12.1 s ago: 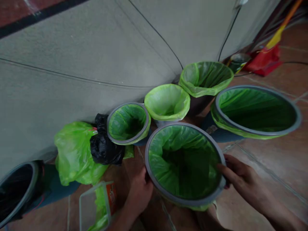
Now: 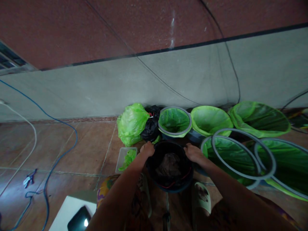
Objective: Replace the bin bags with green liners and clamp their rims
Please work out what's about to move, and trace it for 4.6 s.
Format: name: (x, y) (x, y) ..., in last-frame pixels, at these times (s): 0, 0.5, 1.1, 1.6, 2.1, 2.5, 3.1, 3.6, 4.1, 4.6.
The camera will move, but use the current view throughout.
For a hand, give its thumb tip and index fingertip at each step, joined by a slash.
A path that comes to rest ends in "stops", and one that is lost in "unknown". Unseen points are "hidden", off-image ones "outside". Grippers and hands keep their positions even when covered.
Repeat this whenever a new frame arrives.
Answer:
black bin bag with red drawstring: (170, 164) (170, 164) (170, 160) (171, 160) (172, 157) (172, 161) (172, 155) (177, 159) stops
left hand: (152, 147)/(152, 146) (149, 145)/(151, 142) (144, 139)/(147, 135) (150, 148)/(148, 143) unknown
right hand: (185, 148)/(186, 148) (191, 148)/(187, 143) (191, 142)/(188, 139) (190, 147)/(188, 148) (203, 143)/(199, 142) (191, 144)/(188, 142) (185, 164)/(183, 164) (189, 170)/(183, 171) (187, 168)/(185, 171) (189, 158)/(184, 158)

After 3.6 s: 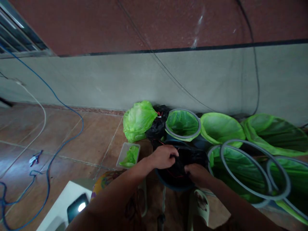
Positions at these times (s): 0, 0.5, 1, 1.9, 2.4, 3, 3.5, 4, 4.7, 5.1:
black bin bag with red drawstring: (182, 162) (181, 160) (180, 162) (181, 159) (179, 159) (175, 156) (181, 159) (180, 165) (184, 167) (185, 162)
left hand: (171, 159)/(177, 156) (169, 176)/(171, 173) (169, 167)/(171, 167) (177, 160)/(177, 160) (199, 188)/(194, 186) (191, 168)/(187, 171) (175, 131)/(182, 135) (179, 133)/(184, 133) (185, 155)/(189, 157) (182, 153)/(185, 157)
right hand: (193, 176)/(186, 175) (192, 173)/(189, 176) (195, 163)/(190, 163) (198, 160)/(192, 158) (184, 160)/(179, 149) (183, 156)/(182, 158) (194, 134)/(192, 137) (172, 153)/(173, 152) (182, 139)/(182, 142) (185, 137)/(184, 139)

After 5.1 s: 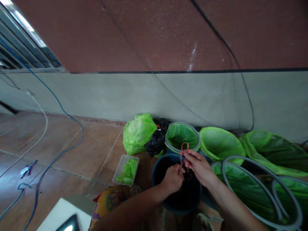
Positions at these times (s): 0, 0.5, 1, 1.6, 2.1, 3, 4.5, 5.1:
black bin bag with red drawstring: (185, 181) (180, 177) (180, 180) (180, 183) (179, 184) (181, 185) (181, 181) (180, 179)
left hand: (182, 170)/(185, 174) (171, 158)/(175, 163) (181, 159)/(180, 165) (182, 162)/(183, 171) (184, 163)/(182, 173) (176, 171)/(181, 172) (175, 168)/(173, 171) (180, 162)/(176, 169)
right hand: (184, 153)/(183, 155) (190, 164)/(190, 165) (181, 157)/(179, 158) (182, 160)/(179, 157) (183, 168)/(180, 169) (181, 168)/(172, 168) (200, 150)/(195, 154) (199, 147)/(194, 152)

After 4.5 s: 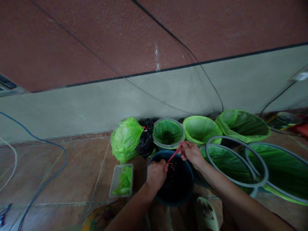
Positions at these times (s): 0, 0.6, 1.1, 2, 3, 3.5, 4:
black bin bag with red drawstring: (172, 175) (170, 175) (171, 177) (167, 177) (167, 179) (167, 180) (169, 179)
left hand: (165, 165)/(164, 168) (167, 158)/(165, 166) (173, 165)/(172, 162) (161, 157)/(161, 162) (164, 159)/(165, 164) (165, 162)/(166, 165) (165, 165)/(165, 160)
right hand: (182, 142)/(179, 146) (180, 139)/(177, 145) (173, 148)/(172, 154) (172, 167)/(173, 170) (167, 165)/(161, 158) (168, 164)/(167, 169) (168, 168)/(168, 168)

